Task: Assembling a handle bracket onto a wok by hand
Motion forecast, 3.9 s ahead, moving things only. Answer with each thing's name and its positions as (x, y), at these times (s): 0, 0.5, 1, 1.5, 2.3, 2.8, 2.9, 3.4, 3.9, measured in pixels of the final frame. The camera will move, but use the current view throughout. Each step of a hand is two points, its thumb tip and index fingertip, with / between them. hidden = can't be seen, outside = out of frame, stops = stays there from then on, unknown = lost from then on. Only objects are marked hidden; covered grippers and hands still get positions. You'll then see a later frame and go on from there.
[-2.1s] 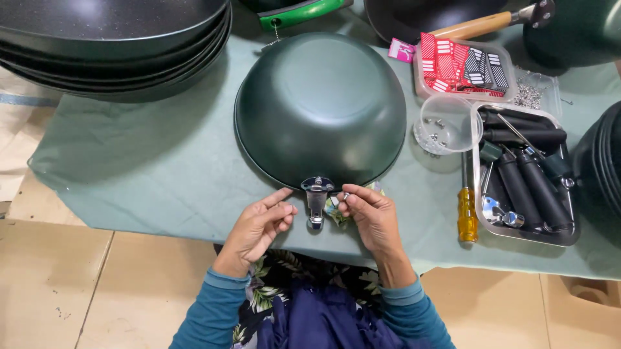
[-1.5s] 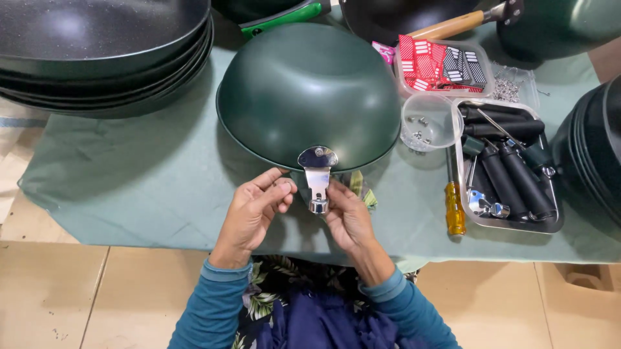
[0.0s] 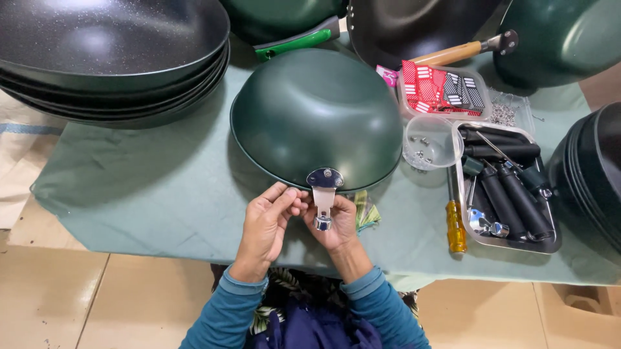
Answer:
left hand: (294, 191)/(298, 181) (293, 190)/(296, 178) (288, 211)/(286, 192) (302, 188)/(304, 181) (304, 184)/(246, 169) (306, 184)/(271, 160) (308, 188)/(278, 164) (308, 198)/(288, 182) (309, 199)/(302, 186)
right hand: (322, 200)/(311, 185) (309, 198)/(310, 187) (308, 200)/(311, 191) (305, 198)/(309, 181) (306, 201)/(309, 188) (306, 205)/(308, 200) (308, 208)/(308, 206) (334, 204)/(323, 200) (307, 198)/(300, 202)

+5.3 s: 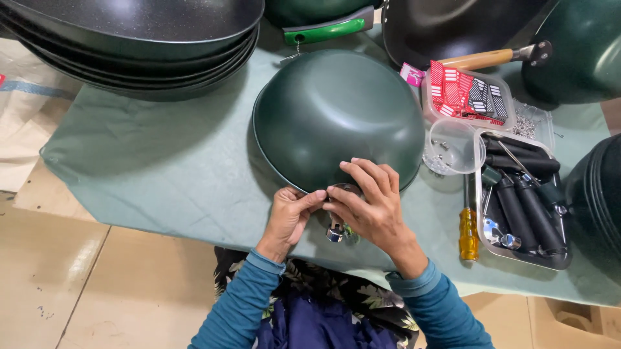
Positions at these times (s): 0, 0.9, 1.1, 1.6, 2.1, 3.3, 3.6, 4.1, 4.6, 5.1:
dark green wok with chrome handle bracket: (339, 124) (340, 122) (338, 123) (339, 123) (339, 122) (339, 122) (339, 122) (340, 124) (345, 129) (341, 141)
small silver screw: hidden hidden hidden hidden hidden hidden hidden hidden (332, 192) (316, 203)
left hand: (325, 192)/(322, 183) (325, 192)/(320, 181) (324, 192)/(321, 181) (326, 191)/(322, 179) (327, 190)/(324, 179) (323, 193)/(320, 182) (324, 193)/(321, 181) (322, 194)/(317, 182) (322, 197)/(316, 183) (298, 223)/(283, 201)
right hand: (326, 199)/(330, 190) (333, 193)/(330, 193) (334, 196)/(330, 195) (332, 190)/(328, 188) (330, 187)/(330, 193) (352, 195)/(344, 202) (353, 190)/(340, 199) (377, 192)/(354, 198) (411, 210)/(436, 190) (411, 213)/(412, 195)

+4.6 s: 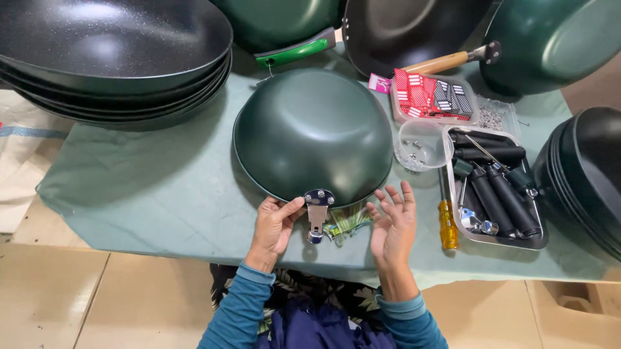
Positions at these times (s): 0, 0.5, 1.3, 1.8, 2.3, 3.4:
dark green wok with chrome handle bracket: (313, 138) (309, 149) (322, 156) (354, 149) (318, 153) (309, 164)
green patterned cloth: (347, 222) (347, 222) (372, 212) (394, 202) (443, 221) (443, 221)
small silver screw: (309, 198) (293, 209) (291, 202) (284, 170) (240, 98) (223, 152)
left hand: (300, 203)/(293, 190) (276, 229)/(262, 210) (255, 195)/(271, 156) (254, 179)/(266, 118) (243, 115)/(240, 131) (210, 213)/(238, 216)
right hand: (381, 205)/(402, 184) (382, 208)/(382, 191) (321, 219)/(328, 201) (391, 207)/(383, 195) (405, 203)/(411, 177) (416, 187)/(411, 172)

